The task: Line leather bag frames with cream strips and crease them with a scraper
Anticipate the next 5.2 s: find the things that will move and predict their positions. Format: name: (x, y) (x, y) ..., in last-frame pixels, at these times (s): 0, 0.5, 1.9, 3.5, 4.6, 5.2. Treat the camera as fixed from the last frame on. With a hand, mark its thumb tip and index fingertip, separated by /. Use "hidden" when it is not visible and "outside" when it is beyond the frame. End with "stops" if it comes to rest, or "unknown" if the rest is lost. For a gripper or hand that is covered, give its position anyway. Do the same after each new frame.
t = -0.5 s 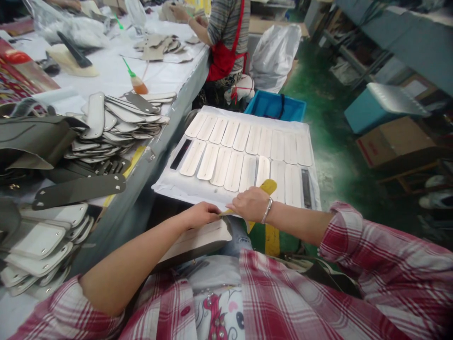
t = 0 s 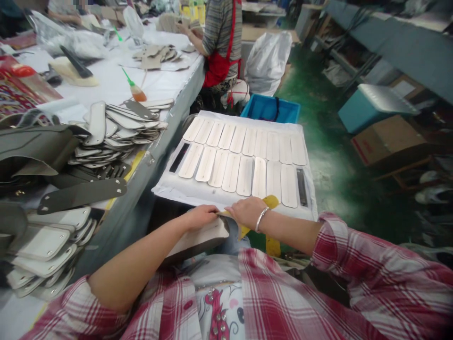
yellow plastic scraper: (256, 214) (267, 243) (246, 238) (224, 237) (220, 200) (175, 220)
olive leather bag frame with cream strip: (198, 239) (191, 243) (179, 243) (170, 239) (173, 248) (168, 247)
left hand: (216, 216)/(222, 217) (224, 215)/(224, 219) (219, 235)/(227, 208) (213, 238)/(207, 208) (212, 248)/(207, 221) (121, 251)/(138, 233)
right hand: (226, 210)/(237, 213) (250, 217)/(253, 234) (235, 234)/(235, 240) (220, 226)/(222, 235) (207, 203)/(207, 207) (169, 213)/(177, 212)

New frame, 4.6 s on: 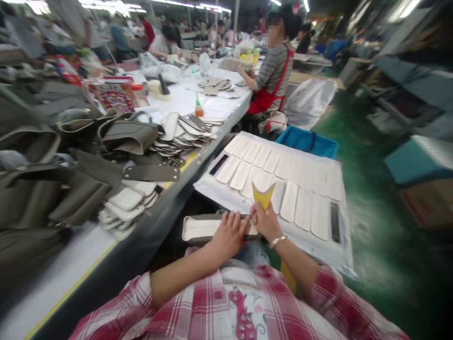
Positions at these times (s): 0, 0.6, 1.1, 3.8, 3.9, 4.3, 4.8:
yellow plastic scraper: (263, 201) (216, 210) (198, 210) (182, 202) (182, 202) (188, 203) (195, 204)
left hand: (245, 242)/(245, 217) (177, 220)/(186, 212) (181, 222)/(188, 214) (176, 220)/(184, 227) unknown
right hand: (253, 200)/(248, 205) (214, 203)/(218, 205) (190, 201)/(199, 204) (173, 218)/(177, 216) (173, 218)/(178, 216) (171, 218)/(181, 215) (180, 213)/(187, 213)

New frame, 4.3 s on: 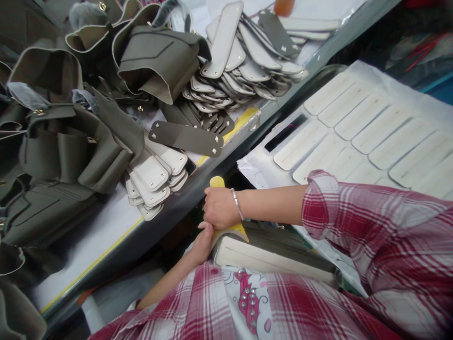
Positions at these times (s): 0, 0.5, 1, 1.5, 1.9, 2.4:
yellow plastic scraper: (228, 208) (238, 211) (251, 232) (245, 231) (263, 240) (255, 336)
olive leather bag frame with cream strip: (273, 257) (272, 261) (266, 271) (264, 271) stops
left hand: (208, 223)/(217, 230) (218, 221)/(225, 229) (198, 213)/(232, 221) (219, 232)/(230, 220) (211, 244)/(223, 228) (212, 248)/(222, 227)
right hand: (201, 229)/(215, 220) (215, 222)/(224, 219) (232, 219)/(247, 222) (222, 221)/(237, 218) (249, 221)/(267, 233) (247, 337)/(248, 312)

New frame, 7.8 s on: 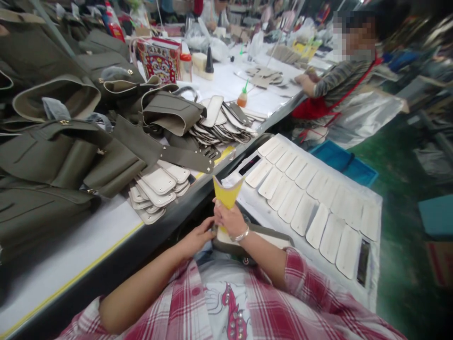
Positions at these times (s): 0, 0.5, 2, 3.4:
left hand: (216, 232)/(221, 218) (217, 220)/(221, 218) (216, 221)/(220, 220) (227, 196)/(228, 199)

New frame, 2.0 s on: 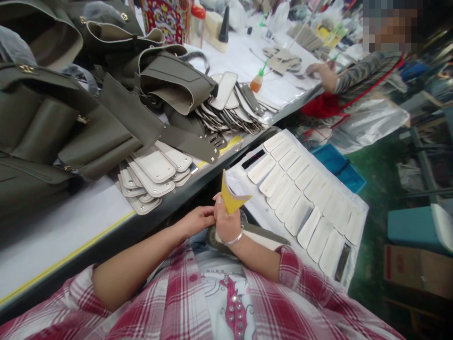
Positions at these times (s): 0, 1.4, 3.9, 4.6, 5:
yellow plastic scraper: hidden (240, 196) (209, 219) (338, 276) (299, 251)
olive leather bag frame with cream strip: (249, 242) (256, 244) (254, 247) (268, 264) (269, 259)
left hand: (219, 220)/(223, 219) (238, 197)/(236, 199) (216, 238)/(220, 220) (226, 235)/(227, 217) (229, 231)/(230, 216)

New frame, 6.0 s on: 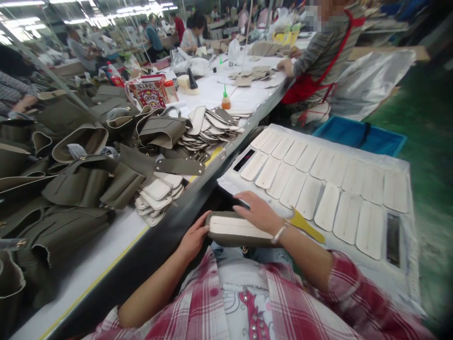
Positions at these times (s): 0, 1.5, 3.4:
olive leather bag frame with cream strip: (244, 230) (244, 229) (233, 224)
bunch of cream studded panels: (160, 195) (163, 190) (168, 175)
left hand: (210, 227)/(211, 212) (166, 192)/(162, 188) (174, 186)/(177, 185)
right hand: (237, 207)/(233, 199) (212, 218)/(209, 211) unknown

